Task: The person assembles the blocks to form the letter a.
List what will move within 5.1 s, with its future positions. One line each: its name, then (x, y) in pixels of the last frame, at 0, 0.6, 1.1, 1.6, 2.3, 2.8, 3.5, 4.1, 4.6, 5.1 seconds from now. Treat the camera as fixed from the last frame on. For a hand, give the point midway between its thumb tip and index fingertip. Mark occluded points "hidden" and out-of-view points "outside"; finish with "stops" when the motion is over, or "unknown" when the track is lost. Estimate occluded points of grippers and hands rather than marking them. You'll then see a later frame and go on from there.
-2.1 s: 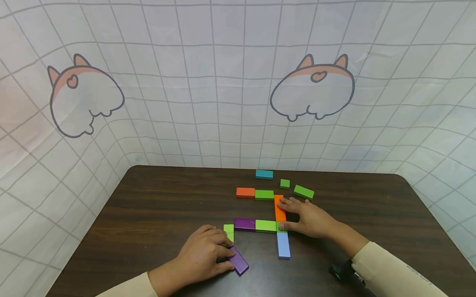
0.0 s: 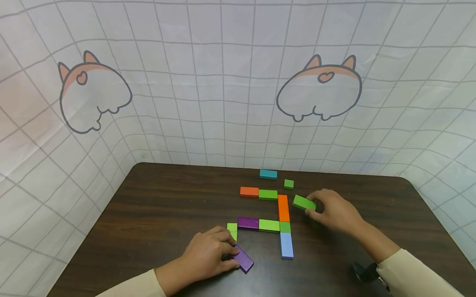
green rectangular block: (304, 203) (294, 221) (282, 235) (273, 246) (269, 260) (268, 265) stops
right hand: (303, 205) (294, 222) (283, 234) (273, 244) (270, 256) (268, 261) (269, 262) (278, 222) (289, 194) (288, 186)

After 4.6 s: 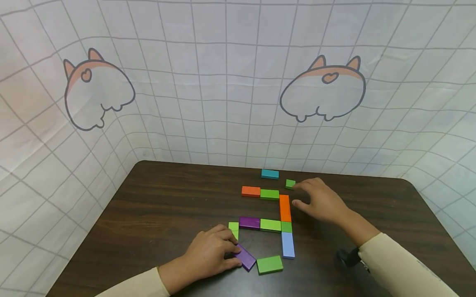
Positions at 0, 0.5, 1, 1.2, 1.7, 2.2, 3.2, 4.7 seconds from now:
small green square block: (291, 184) (291, 184) (290, 184) (292, 185) (296, 188) (297, 197) (298, 230) (291, 267)
right hand: (291, 193) (290, 185) (288, 187) (289, 187) (294, 189) (295, 198) (297, 232) (290, 269)

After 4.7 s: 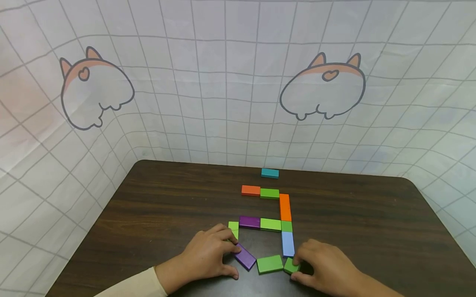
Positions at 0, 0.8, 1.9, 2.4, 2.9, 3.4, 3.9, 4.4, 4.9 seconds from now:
right hand: (290, 268) (291, 270) (274, 259) (278, 260) (274, 260) (274, 262) (273, 262) (287, 266) (284, 263)

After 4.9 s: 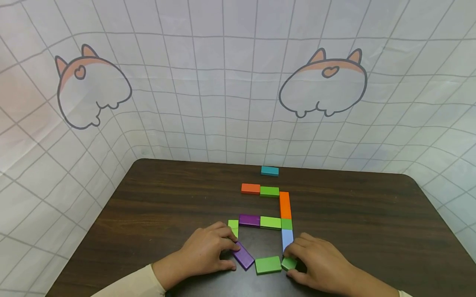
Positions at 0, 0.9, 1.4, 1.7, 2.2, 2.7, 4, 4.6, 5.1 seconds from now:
teal rectangular block: (270, 171) (270, 171) (270, 171) (270, 171) (270, 171) (278, 175) (301, 186) (308, 201) (309, 221)
right hand: (284, 261) (285, 187) (278, 176) (275, 174) (272, 175) (279, 177) (301, 185) (307, 202) (309, 221)

